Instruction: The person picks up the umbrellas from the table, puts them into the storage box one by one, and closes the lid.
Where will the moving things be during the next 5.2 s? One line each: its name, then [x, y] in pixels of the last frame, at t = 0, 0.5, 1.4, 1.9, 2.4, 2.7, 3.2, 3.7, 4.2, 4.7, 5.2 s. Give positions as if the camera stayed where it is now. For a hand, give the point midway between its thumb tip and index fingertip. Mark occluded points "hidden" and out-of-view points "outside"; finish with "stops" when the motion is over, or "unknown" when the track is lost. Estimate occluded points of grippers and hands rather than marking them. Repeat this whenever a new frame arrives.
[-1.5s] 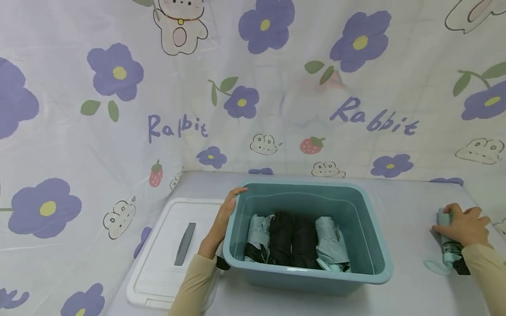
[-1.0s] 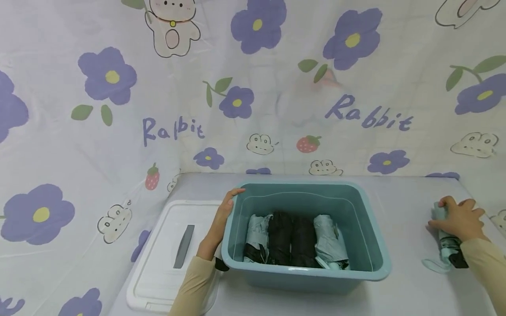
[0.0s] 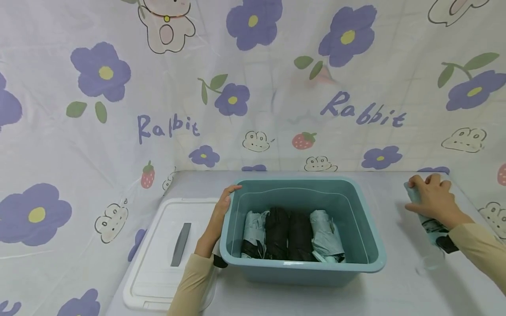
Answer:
light blue folded umbrella: [426, 217] [420, 211] [399, 202] [392, 203] [377, 209] [367, 212] [363, 216] [363, 220] [355, 217] [342, 219] [343, 227]
right hand: [398, 193] [391, 186] [372, 178] [364, 179] unknown

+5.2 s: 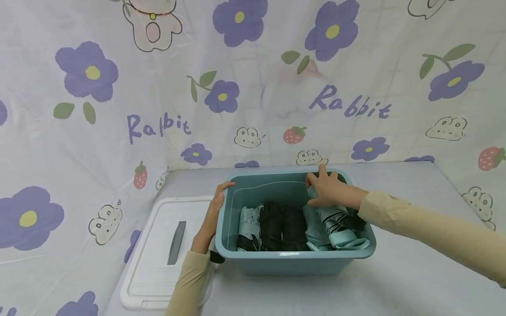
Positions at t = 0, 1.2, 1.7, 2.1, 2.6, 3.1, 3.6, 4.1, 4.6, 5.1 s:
white box lid with gray handle: [176, 247] [176, 247] [176, 247] [176, 247] [176, 247] [176, 247] [178, 244] [178, 245] [171, 243] [166, 237]
left hand: [235, 186] [235, 186] [234, 185] [229, 189] [208, 208] [190, 224] [189, 230] [188, 229] [181, 226] [175, 220]
right hand: [308, 192] [311, 205] [311, 206] [311, 207] [314, 210] [317, 200] [327, 191] [334, 188] [338, 185] [338, 185]

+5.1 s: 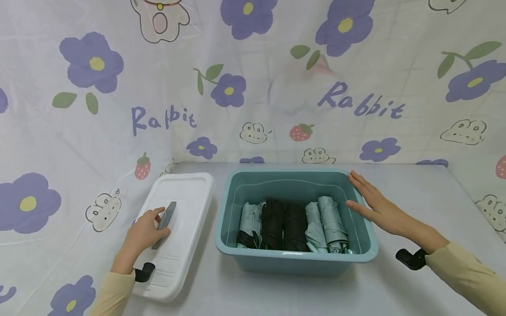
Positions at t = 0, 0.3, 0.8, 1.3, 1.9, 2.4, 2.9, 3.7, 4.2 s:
white box lid with gray handle: [168, 231] [166, 226] [171, 216] [182, 206] [205, 200] [221, 198] [239, 198] [267, 203] [280, 204]
left hand: [178, 213] [175, 209] [178, 201] [189, 192] [209, 186] [226, 185] [240, 186] [266, 191] [280, 191]

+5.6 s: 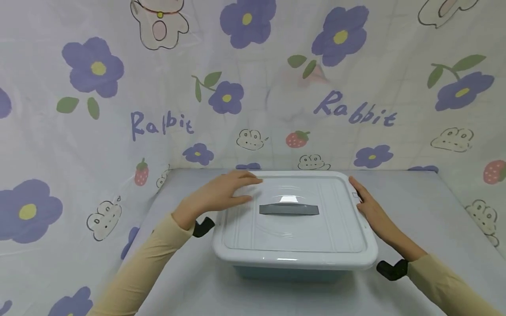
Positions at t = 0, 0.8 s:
left hand: [260, 189] [229, 188]

